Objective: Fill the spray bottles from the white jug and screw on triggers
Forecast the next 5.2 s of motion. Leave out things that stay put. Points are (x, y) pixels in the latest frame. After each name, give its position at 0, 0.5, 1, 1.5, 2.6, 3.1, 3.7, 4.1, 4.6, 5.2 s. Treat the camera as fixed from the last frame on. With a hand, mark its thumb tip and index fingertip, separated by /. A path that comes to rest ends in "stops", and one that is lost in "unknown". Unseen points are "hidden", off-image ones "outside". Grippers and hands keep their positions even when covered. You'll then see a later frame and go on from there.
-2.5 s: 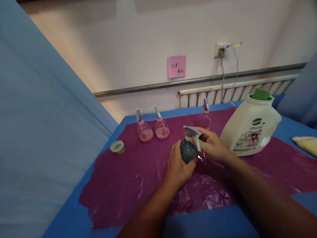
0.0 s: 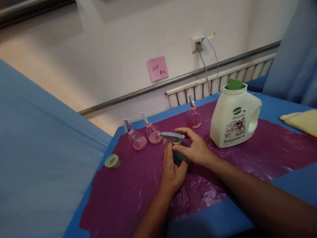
teal spray bottle: (179, 154) (179, 154) (181, 154) (182, 155) (181, 155) (182, 155) (179, 155) (178, 156) (181, 152) (176, 134)
right hand: (175, 146)/(175, 131) (178, 144)/(172, 137) (178, 146)/(172, 134) (176, 147)/(175, 140) (175, 149)/(176, 131) (178, 147)/(175, 131) (179, 147)/(173, 136) (176, 147)/(173, 137) (178, 142)/(178, 137) (171, 122)/(173, 119)

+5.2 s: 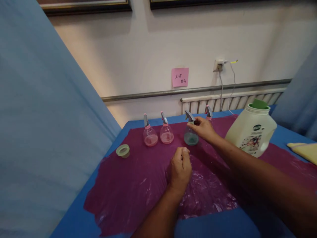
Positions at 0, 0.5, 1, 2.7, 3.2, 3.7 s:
teal spray bottle: (191, 136) (182, 131) stops
clear pink spray bottle: (209, 122) (209, 122) (209, 126) (192, 158) (195, 158) (196, 157)
pink and gray spray trigger: (209, 112) (209, 112) (209, 113) (191, 142) (195, 144) (201, 144)
left hand: (184, 150)/(189, 156) (186, 150)/(190, 157) (187, 150)/(190, 159) (199, 157)/(190, 146) (200, 158)/(195, 146) (203, 158)/(196, 147)
right hand: (187, 124)/(189, 122) (182, 123)/(183, 119) (205, 116)/(210, 111) (193, 148)/(196, 130) (195, 148)/(199, 130) (196, 149)/(201, 130)

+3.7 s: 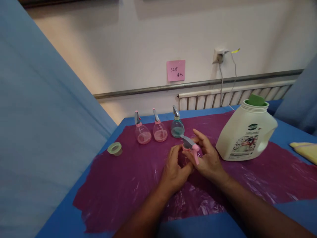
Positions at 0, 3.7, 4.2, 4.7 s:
clear pink spray bottle: (185, 159) (185, 155) (186, 153) (186, 156)
pink and gray spray trigger: (191, 145) (114, 197) stops
left hand: (193, 160)/(187, 147) (187, 159)/(177, 142) (185, 162)/(178, 142) (188, 162)/(180, 143)
right hand: (185, 151)/(193, 130) (274, 129)/(285, 118) (254, 131)/(252, 131) (262, 126)/(258, 126)

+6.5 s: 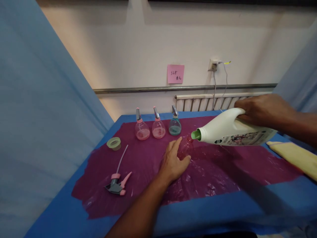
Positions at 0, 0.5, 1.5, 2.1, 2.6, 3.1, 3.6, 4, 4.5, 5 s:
white jug with green spout: (235, 129) (236, 127) (235, 124) (235, 124) (235, 123) stops
right hand: (237, 115)/(241, 114) (238, 112)/(240, 112) (240, 111)/(239, 110) (239, 109)/(239, 109) (240, 107)/(239, 108) (240, 106)/(240, 107) stops

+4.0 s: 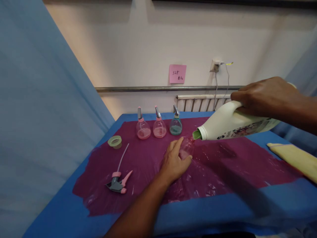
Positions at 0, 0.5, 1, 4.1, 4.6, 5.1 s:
pink and gray spray trigger: (117, 185) (117, 185) (117, 185) hidden (113, 194) (195, 108)
white jug with green spout: (236, 122) (236, 122) (236, 121) (235, 132) stops
right hand: (242, 106)/(243, 106) (243, 105)/(244, 106) (242, 104)/(242, 106) (122, 189)/(114, 192) (113, 193)/(115, 189) (185, 112)/(183, 102)

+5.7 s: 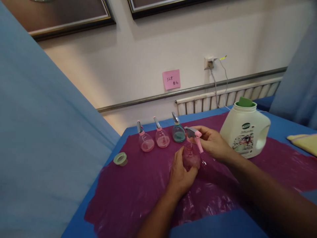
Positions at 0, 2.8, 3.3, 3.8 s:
pink and gray spray trigger: (194, 136) (185, 140) (186, 139) (187, 138)
right hand: (188, 141)/(188, 132) (182, 150)/(184, 142) (190, 148)/(185, 138) (190, 147)/(187, 133)

